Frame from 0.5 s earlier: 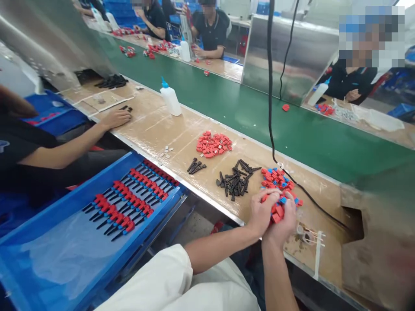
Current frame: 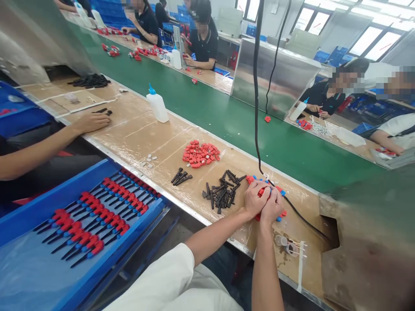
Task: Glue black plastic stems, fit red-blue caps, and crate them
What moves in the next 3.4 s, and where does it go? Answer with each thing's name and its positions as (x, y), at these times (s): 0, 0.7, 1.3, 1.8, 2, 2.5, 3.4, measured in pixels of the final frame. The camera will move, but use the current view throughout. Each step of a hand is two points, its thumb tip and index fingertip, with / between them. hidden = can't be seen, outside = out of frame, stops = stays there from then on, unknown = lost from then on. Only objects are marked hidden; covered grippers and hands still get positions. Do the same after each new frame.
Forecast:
handful of red-blue caps: (265, 194) (262, 202) hidden hidden hidden hidden hidden
left hand: (267, 187)/(271, 187) (256, 185)/(257, 179) (257, 177)/(255, 174) (255, 174)/(254, 174) (244, 164)/(246, 165) (246, 178)/(243, 175) (233, 180)/(237, 180)
right hand: (275, 190)/(269, 186) (273, 198)/(271, 197) (250, 227)/(247, 227) (247, 223)/(246, 217) (236, 225)/(232, 220) (242, 214)/(239, 210) (218, 219)/(217, 215)

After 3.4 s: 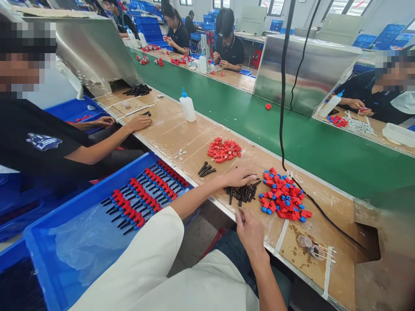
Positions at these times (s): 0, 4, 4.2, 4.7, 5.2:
handful of black plastic stems: hidden outside (136, 242) (257, 168) (255, 178)
left hand: (255, 177)/(259, 178) outside (129, 231)/(143, 222) (260, 179)/(259, 170) (257, 185)/(263, 173)
right hand: (240, 213)/(238, 209) (193, 254)/(203, 252) (201, 256)/(201, 260) (224, 254)/(221, 261) (225, 251)/(222, 258)

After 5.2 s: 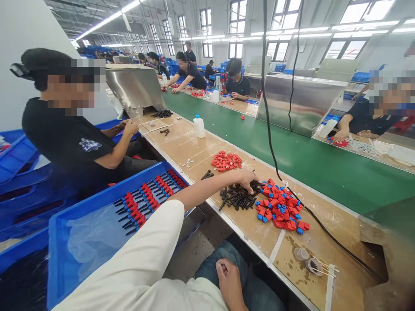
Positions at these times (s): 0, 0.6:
left hand: (252, 193)/(259, 182) (235, 187)/(231, 181)

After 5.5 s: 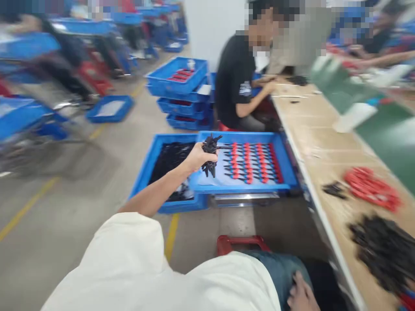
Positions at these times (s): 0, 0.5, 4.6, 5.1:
handful of black plastic stems: (210, 154) (399, 240) hidden hidden
left hand: (217, 159)/(216, 157) (391, 249)/(394, 241) (395, 289)/(387, 288) outside
right hand: (292, 268)/(287, 273) (316, 308)/outside outside/(306, 310) outside/(306, 309)

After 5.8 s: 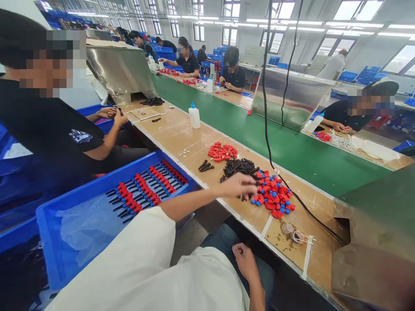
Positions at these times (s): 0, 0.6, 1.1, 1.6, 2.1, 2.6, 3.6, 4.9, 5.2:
black plastic stem: (257, 184) (267, 221) (270, 223) (275, 234) (278, 236) (282, 239) (288, 244) (282, 243) (276, 240)
wooden cotton swab: hidden hidden hidden (302, 236) (303, 237) (307, 245) (305, 250) (297, 247) (319, 252)
left hand: (259, 191)/(254, 195) (270, 213)/(270, 226) (273, 214)/(273, 221) (278, 231)/(280, 238) (282, 232)/(282, 241) (287, 236)/(285, 243) (293, 239)/(291, 251) (288, 238)/(283, 249) (280, 236)/(278, 244)
right hand: (231, 243)/(233, 252) (269, 230)/(262, 240) (289, 241)/(277, 251) (302, 238)/(301, 241) (306, 241)/(300, 241) (310, 240)/(306, 245) (309, 248)/(307, 252) (298, 247)/(295, 245) (320, 251)/(320, 253)

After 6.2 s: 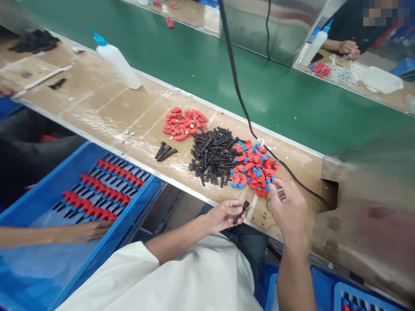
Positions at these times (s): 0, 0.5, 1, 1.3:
black plastic stem: (241, 212) (233, 213) stops
left hand: (244, 211)/(250, 208) (234, 213)/(239, 208) stops
right hand: (271, 185)/(271, 183) (308, 236)/(306, 234) (298, 220)/(296, 216) (297, 220)/(296, 217)

